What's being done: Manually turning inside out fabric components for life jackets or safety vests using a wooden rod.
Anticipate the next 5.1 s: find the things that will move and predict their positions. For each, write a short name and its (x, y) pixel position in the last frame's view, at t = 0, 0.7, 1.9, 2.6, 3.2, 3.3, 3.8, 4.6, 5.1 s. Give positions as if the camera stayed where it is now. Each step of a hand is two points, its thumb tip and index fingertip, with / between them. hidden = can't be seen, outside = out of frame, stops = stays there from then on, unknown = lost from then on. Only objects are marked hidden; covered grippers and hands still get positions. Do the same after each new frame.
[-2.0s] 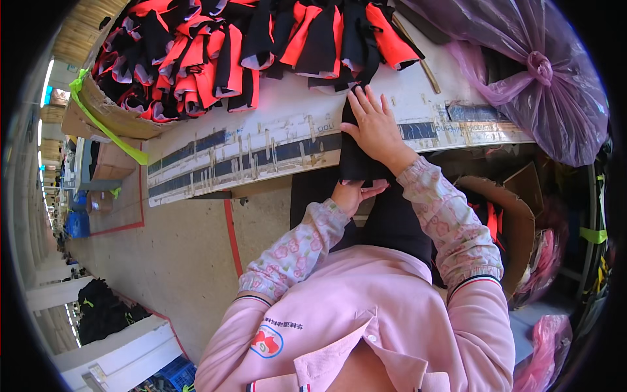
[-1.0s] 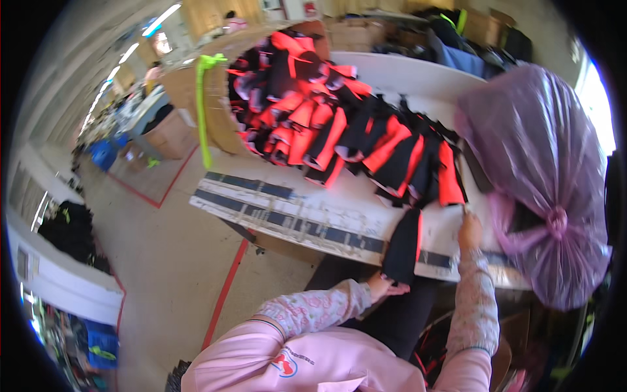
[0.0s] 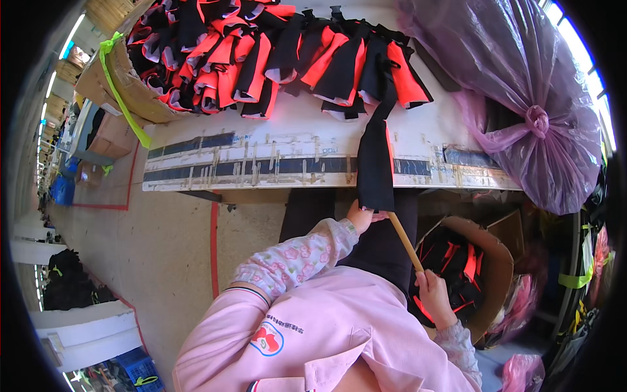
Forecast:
wooden rod: (404, 238) (386, 206) (412, 196) (401, 91) (426, 138) stops
black and orange fabric sleeve with strap: (375, 167) (371, 161) (271, 106) (327, 99) (340, 163) (339, 162) (342, 157) (347, 144) (350, 145)
gray foam pad: hidden hidden hidden hidden hidden hidden (484, 102) (369, 218) (370, 214)
left hand: (374, 204)/(378, 198) (378, 197)/(385, 200) (307, 144)/(320, 140) (332, 131)/(340, 129) (345, 201)/(353, 204) (344, 199)/(352, 202) (346, 195)/(353, 194) (353, 182)/(361, 177) (358, 180)/(368, 174)
right hand: (422, 274)/(421, 283) (396, 236)/(391, 251) (426, 247)/(428, 251) (422, 123)/(426, 130) (492, 121)/(495, 120) (489, 127)/(494, 128) (496, 127)/(498, 116) (381, 195)/(378, 182) (388, 188)/(379, 175)

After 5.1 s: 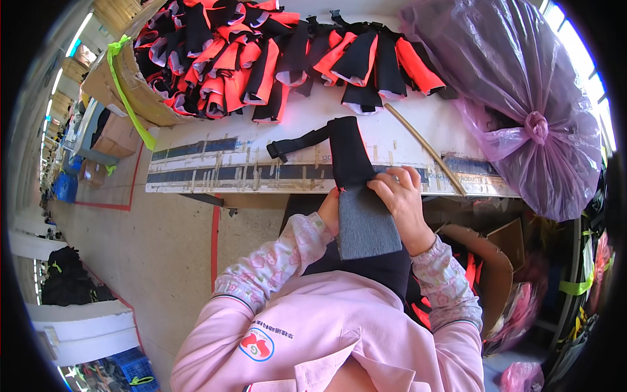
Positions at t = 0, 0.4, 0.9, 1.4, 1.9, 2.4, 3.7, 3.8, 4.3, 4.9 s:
black and orange fabric sleeve with strap: (350, 154) (357, 146) (364, 157) (356, 161) (359, 162) (347, 165) (349, 151) stops
gray foam pad: (367, 221) (362, 213) (358, 210) hidden hidden hidden hidden hidden hidden hidden
left hand: (357, 188)/(366, 182) (354, 177)/(374, 178) (363, 196)/(371, 188) (361, 205)/(364, 194) (364, 209)/(363, 194) (361, 208)/(356, 193) (360, 190)/(366, 197) (359, 190)/(366, 196) (353, 182)/(360, 191) (357, 197)/(361, 199)
right hand: (385, 197)/(376, 183) (368, 240)/(360, 207) (377, 212)/(368, 193) (359, 210)/(362, 210) (350, 198)/(348, 190) (348, 218)/(349, 213) (369, 198)/(355, 177) (371, 199)/(357, 179) (366, 205)/(355, 182) (348, 195)/(350, 164)

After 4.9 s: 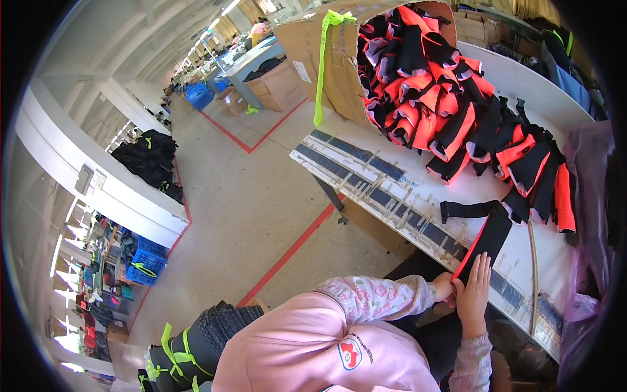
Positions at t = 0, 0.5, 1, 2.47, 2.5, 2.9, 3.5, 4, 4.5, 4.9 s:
black and orange fabric sleeve with strap: (485, 247) (469, 252) (481, 254) outside outside outside hidden hidden hidden hidden
black and orange fabric sleeve with strap: (565, 199) (565, 199) (565, 199) (565, 199) (565, 199) (565, 199) (570, 202) (499, 249) (492, 259) (489, 258)
black fabric sleeve with pale lining: (517, 204) (517, 204) (517, 204) (517, 204) (517, 204) (514, 203) (495, 198) stops
left hand: (464, 285)/(464, 288) (458, 287)/(457, 292) (461, 285)/(460, 292) (491, 217)/(487, 215) (495, 209)/(491, 208) (501, 199)/(496, 203) (474, 250)/(473, 244) (475, 278)/(484, 259) (464, 289)/(466, 285) (460, 281)/(462, 281)
right hand: (463, 281)/(481, 257) (469, 223)/(484, 205) (459, 308)/(468, 288) unknown

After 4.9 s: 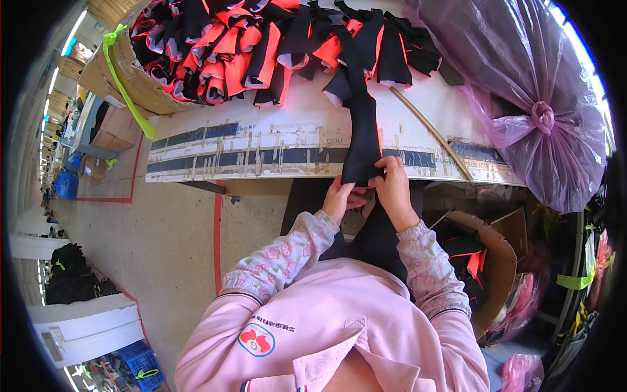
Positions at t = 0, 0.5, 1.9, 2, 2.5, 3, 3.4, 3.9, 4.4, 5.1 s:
wooden rod: (434, 132) (434, 132) (434, 132) (434, 132) (432, 129) (434, 153) (405, 235) (379, 202) (399, 220) (383, 209)
black and orange fabric sleeve with strap: (363, 142) (363, 148) (365, 149) (364, 149) (372, 150) (367, 152) (370, 152) (363, 154) (375, 153) (369, 151)
left hand: (352, 180)/(357, 179) (354, 175)/(366, 183) (365, 181)/(373, 183) (365, 179)/(376, 182) (368, 180)/(380, 184) (369, 181)/(380, 186) (373, 185)/(383, 190) (376, 195)/(381, 194) (377, 192)/(385, 194) (375, 186)/(381, 194)
right hand: (383, 178)/(383, 166) (380, 188)/(384, 175) (354, 162)/(364, 132) (354, 162)/(365, 132) (462, 163)/(462, 149) (454, 209)/(451, 213) (427, 279)/(425, 290) (382, 209)/(381, 224) (404, 251)/(396, 264) (388, 229)/(381, 242)

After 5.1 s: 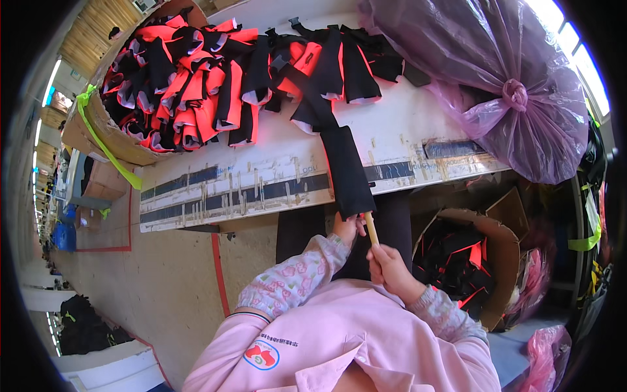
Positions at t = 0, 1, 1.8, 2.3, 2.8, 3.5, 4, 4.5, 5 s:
wooden rod: (370, 225) (415, 123) (420, 131) stops
black and orange fabric sleeve with strap: (347, 171) (298, 148) (312, 148) (303, 145) (298, 153) (303, 142) (310, 142) (328, 158) (326, 178)
gray foam pad: hidden hidden hidden (383, 168) (381, 181) (332, 216) (340, 208) (335, 200) hidden
left hand: (359, 204)/(367, 211) (314, 179)/(325, 181) (327, 181)/(339, 185) (318, 176)/(330, 179) (312, 181)/(326, 180) (313, 169)/(327, 167) (318, 169)/(334, 164) (349, 196)/(354, 194) (347, 218)/(340, 203)
right hand: (378, 245)/(373, 258) (438, 137)/(440, 131) (432, 90)/(433, 86) (382, 195)/(382, 185) (402, 165)/(405, 146) (370, 235)/(353, 226) (371, 234)/(355, 219) (353, 202)/(348, 190) (340, 227)/(339, 224)

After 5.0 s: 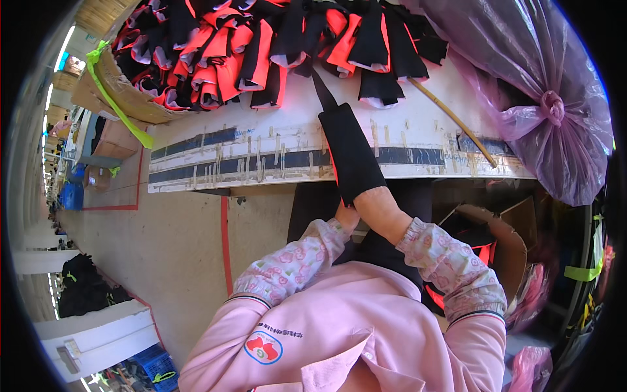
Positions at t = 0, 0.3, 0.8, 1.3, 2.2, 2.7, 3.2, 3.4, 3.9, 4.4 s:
black and orange fabric sleeve with strap: (351, 154) (349, 150) (355, 148) (353, 147) (348, 145) (348, 143) (334, 144) (341, 149) (344, 164) (418, 136)
left hand: (368, 198)/(362, 181) (368, 194)/(367, 184) (368, 196)/(372, 190) (358, 187)/(362, 181) (348, 189)/(351, 185) (345, 191)/(350, 183) (346, 191)/(351, 197) (354, 195)/(357, 201) (352, 199)/(357, 209) (384, 216)/(394, 225)
right hand: (359, 206)/(359, 204) (354, 195)/(350, 190) (367, 203)/(363, 198) (352, 190)/(352, 185) (360, 198)/(352, 176) (360, 195)/(354, 179) (342, 189)/(346, 168) (325, 169)/(333, 134) (338, 169)/(335, 139) (458, 165)/(459, 154)

